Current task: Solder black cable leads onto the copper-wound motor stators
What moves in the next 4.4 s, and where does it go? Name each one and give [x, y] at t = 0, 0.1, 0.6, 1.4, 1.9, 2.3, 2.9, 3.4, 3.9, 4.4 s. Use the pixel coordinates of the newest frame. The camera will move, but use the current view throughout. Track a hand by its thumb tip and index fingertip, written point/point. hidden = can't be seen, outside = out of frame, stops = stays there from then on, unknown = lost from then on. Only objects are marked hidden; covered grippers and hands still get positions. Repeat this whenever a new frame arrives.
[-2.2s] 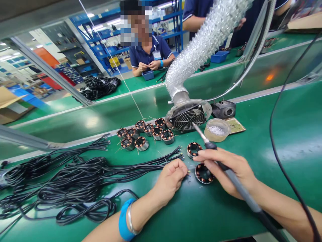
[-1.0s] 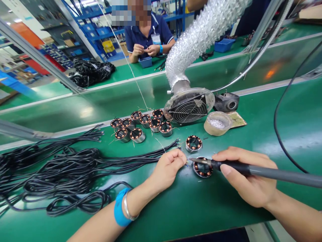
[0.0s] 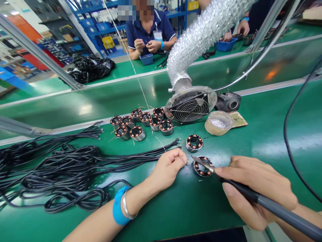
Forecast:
soldering iron: [257, 198] [257, 198] [254, 192] [221, 180] [225, 181] [269, 198] [279, 196] [222, 181] [240, 193] [275, 196]
copper-wound motor stator: [203, 167] [203, 167] [203, 167] [204, 173] [205, 174] [205, 168] [205, 168] [205, 171] [204, 168] [204, 167]
thin silver solder wire: [136, 75] [136, 75] [136, 76] [134, 75] [126, 75] [127, 77] [129, 79] [125, 82] [123, 78] [125, 79]
left hand: [186, 159]/[183, 164] [186, 159]/[183, 164] [186, 160]/[183, 164] [198, 169]/[188, 175] [195, 166]/[185, 172] [191, 165]/[184, 174] [188, 165]/[184, 175] stops
right hand: [228, 181]/[217, 175] [229, 180]/[218, 175] [226, 175]/[217, 169] [199, 168]/[191, 170] [203, 169]/[196, 168] [234, 182]/[224, 167] [244, 183]/[236, 178] [203, 166]/[195, 162] [218, 176]/[207, 164] [239, 182]/[229, 177]

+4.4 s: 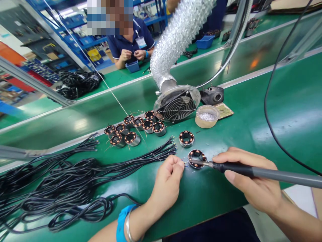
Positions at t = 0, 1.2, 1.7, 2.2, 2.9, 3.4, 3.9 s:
soldering iron: [254, 172] [252, 191] [254, 192] [259, 190] [261, 188] [229, 176] [211, 178]
black cable lead: [92, 210] [92, 209] [92, 209] [92, 208] [92, 209] [89, 212] [86, 214]
thin silver solder wire: [109, 89] [110, 90] [110, 90] [111, 90] [111, 89] [109, 87] [114, 78]
left hand: [183, 159]/[180, 169] [183, 160]/[181, 170] [183, 161]/[181, 171] [182, 161]/[181, 170] [183, 161]/[181, 171] [183, 160]/[182, 171] [184, 165]/[183, 175]
right hand: [225, 166]/[215, 163] [225, 181]/[211, 176] [227, 182]/[212, 176] [229, 180]/[216, 176] [232, 176]/[220, 169] [204, 163]/[199, 160] [195, 166]/[186, 165]

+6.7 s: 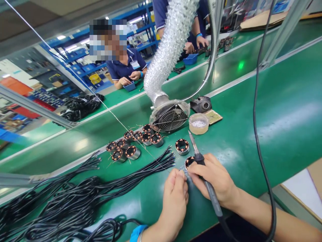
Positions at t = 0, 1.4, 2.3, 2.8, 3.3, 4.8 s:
soldering iron: [207, 184] [250, 206] [234, 152] [204, 173] [205, 170] [198, 177]
copper-wound motor stator: [192, 165] [193, 166] [193, 166] [196, 169] [193, 165] [196, 176]
black cable lead: [103, 231] [103, 234] [100, 235] [102, 233] [100, 230] [95, 231]
thin silver solder wire: [106, 108] [115, 109] [111, 106] [113, 100] [112, 101] [109, 108]
left hand: [186, 166]/[182, 181] [188, 168]/[185, 182] [189, 166]/[187, 182] [187, 170]/[183, 177] [182, 167]/[181, 175] [186, 179]/[190, 177]
right hand: [193, 171]/[189, 172] [226, 194]/[211, 186] [215, 144]/[209, 139] [194, 168]/[186, 170] [192, 168]/[185, 166] [189, 169]/[182, 173]

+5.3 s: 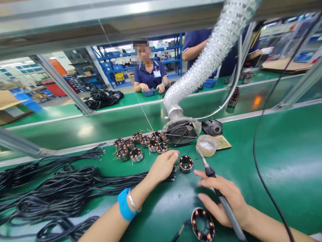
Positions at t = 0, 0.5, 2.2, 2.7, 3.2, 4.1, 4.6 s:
soldering iron: [222, 199] [205, 192] hidden [208, 190] [206, 189] [214, 186] [201, 176]
copper-wound motor stator: [186, 164] [191, 185] hidden [197, 186] [196, 186] [199, 180] [196, 178]
black cable lead: hidden hidden [144, 190] [127, 182] [45, 168] [132, 196] [132, 191]
thin silver solder wire: [137, 99] [139, 99] [148, 101] [151, 99] [142, 96] [130, 111] [127, 127]
left hand: [178, 154]/[181, 155] [179, 182]/[171, 189] [149, 191]/[151, 190] [132, 176]/[133, 176] [42, 174]/[48, 179] [186, 190]/[180, 191] [182, 178]/[181, 189]
right hand: [204, 192]/[201, 184] [195, 194]/[188, 181] unknown

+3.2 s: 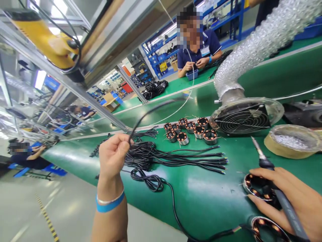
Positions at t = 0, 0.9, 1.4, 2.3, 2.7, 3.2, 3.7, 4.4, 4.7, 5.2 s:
soldering iron: [282, 199] [311, 204] [282, 181] [272, 199] [292, 187] [304, 195] outside outside outside outside
copper-wound motor stator: [261, 188] [273, 183] [267, 180] [266, 180] [265, 180] [267, 178] stops
black cable lead: [132, 134] [182, 170] [183, 166] [179, 175] [179, 174] [181, 173] [182, 173] stops
thin silver solder wire: [193, 74] [179, 94] [178, 109] [196, 90] [196, 90] [188, 94] [189, 95] stops
left hand: [131, 138]/[134, 141] [245, 187]/[235, 184] [241, 172]/[237, 183] [241, 175]/[241, 184] [244, 174]/[234, 182] [241, 166]/[235, 175] [240, 167]/[235, 176] stops
right hand: [256, 191]/[251, 175] [268, 187]/[267, 172] [248, 173]/[246, 158] [247, 176]/[236, 174] [256, 173]/[245, 161] [269, 171]/[252, 163] [317, 195]/[303, 184] [314, 194]/[300, 183] [314, 192]/[300, 183] [306, 194]/[289, 183]

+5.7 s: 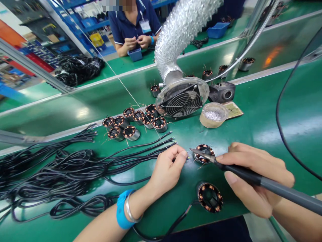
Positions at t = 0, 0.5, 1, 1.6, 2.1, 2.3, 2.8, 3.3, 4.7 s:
soldering iron: [260, 180] [257, 179] [257, 175] [215, 166] [218, 171] [218, 171] [216, 164] [228, 165] [268, 178]
copper-wound motor stator: [204, 154] [204, 154] [204, 154] [202, 160] [204, 163] [203, 163] [202, 157] [204, 154] [206, 153]
black cable lead: [131, 184] [131, 183] [131, 185] [129, 184] [127, 187] [126, 188] [129, 185] [131, 183] [133, 183]
thin silver solder wire: [119, 80] [120, 80] [120, 79] [111, 78] [109, 77] [110, 76] [111, 76] [108, 76] [111, 80]
right hand: [229, 171]/[218, 163] [226, 168]/[217, 163] [225, 164]/[218, 154] [195, 155]/[186, 153] [197, 159]/[190, 158] [196, 159]/[188, 158] [198, 156]/[191, 151] [208, 152]/[198, 146] [234, 170]/[220, 167]

